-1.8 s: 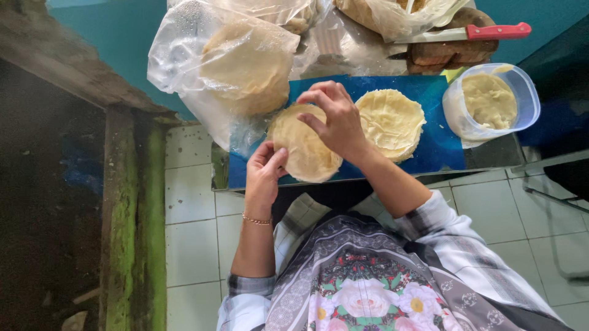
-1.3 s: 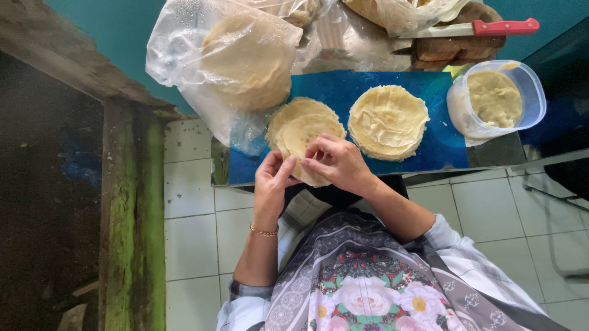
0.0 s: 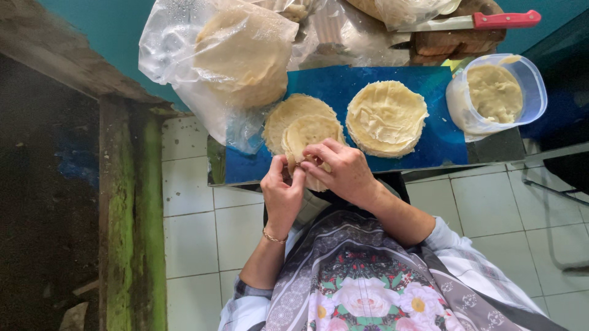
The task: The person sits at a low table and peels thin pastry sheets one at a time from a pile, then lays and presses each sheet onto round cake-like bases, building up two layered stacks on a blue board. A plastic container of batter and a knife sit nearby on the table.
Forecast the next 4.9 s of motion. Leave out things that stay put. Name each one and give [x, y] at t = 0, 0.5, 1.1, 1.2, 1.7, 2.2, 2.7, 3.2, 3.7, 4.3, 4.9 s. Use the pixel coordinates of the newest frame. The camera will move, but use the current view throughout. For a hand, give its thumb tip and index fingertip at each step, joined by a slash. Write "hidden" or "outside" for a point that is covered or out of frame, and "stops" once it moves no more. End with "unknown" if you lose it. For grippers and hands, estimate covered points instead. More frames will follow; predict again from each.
small bunch of thin pastry sheets: [310, 145] [308, 145] [303, 130] [296, 121] [303, 134] [294, 146] [305, 144] [303, 155] [304, 132] [309, 145] [311, 154]
left hand: [300, 166]/[294, 161] [303, 165]/[293, 158] [295, 140]/[289, 137] [299, 136]/[291, 130] [301, 156]/[295, 151] [285, 147]/[277, 141] [295, 159]/[290, 153] [290, 153]/[289, 144] [282, 140]/[278, 130] [292, 138]/[295, 137] [296, 141]/[298, 138]
right hand: [305, 165]/[308, 154] [310, 158]/[312, 152] [320, 131]/[323, 127] [320, 124]/[324, 118] [319, 133]/[324, 123] [317, 134]/[317, 131] [320, 142]/[328, 139] [321, 146]/[320, 132] [332, 113]/[338, 109] [302, 156]/[310, 128] [313, 148]/[314, 133]

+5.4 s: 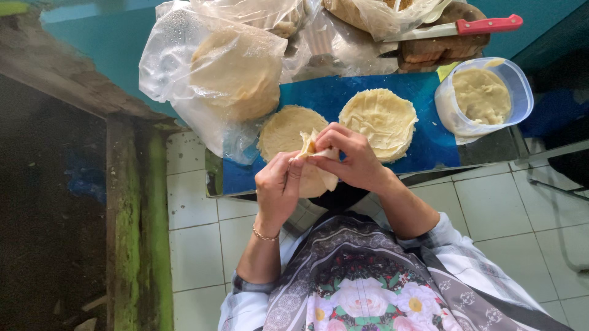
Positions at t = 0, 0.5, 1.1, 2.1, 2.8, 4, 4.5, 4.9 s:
small bunch of thin pastry sheets: [311, 165] [310, 167] [300, 148] [288, 138] [275, 134] stops
single thin pastry sheet: hidden hidden [321, 135] [347, 112] [372, 153] [382, 97] [379, 102] [370, 117]
left hand: [300, 157]/[303, 154] [297, 156]/[295, 146] [282, 142]/[281, 135] [252, 133]/[247, 127] [307, 163]/[304, 137] [369, 96]/[360, 83] [359, 113]/[355, 107] [352, 141]/[355, 137]
right hand: [311, 161]/[320, 149] [313, 153]/[315, 144] [310, 137]/[323, 130] [369, 93]/[369, 89] [384, 127]/[375, 127] [398, 90]/[404, 82] [388, 115]/[393, 109] [393, 150]/[382, 136]

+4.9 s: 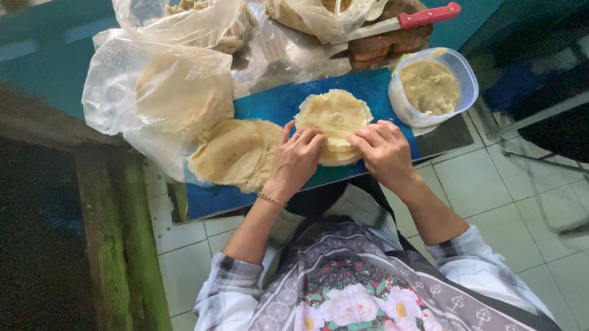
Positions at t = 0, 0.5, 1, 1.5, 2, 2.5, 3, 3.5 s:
small bunch of thin pastry sheets: [237, 153] [237, 153] [237, 153] [237, 153] [249, 157] [271, 163] [261, 160] [265, 166]
left hand: [321, 145]/[323, 141] [322, 157]/[327, 151] [321, 172]/[331, 152] [222, 169]/[206, 171] [233, 171]/[225, 166] [259, 171]/[250, 155] [249, 175]/[246, 167] [255, 165]/[251, 150]
right hand: [362, 148]/[350, 136] [367, 150]/[358, 141] [378, 143]/[369, 135] [284, 162]/[280, 156] [284, 146]/[279, 113] [269, 145]/[267, 139] [270, 161]/[270, 155] [293, 159]/[292, 152]

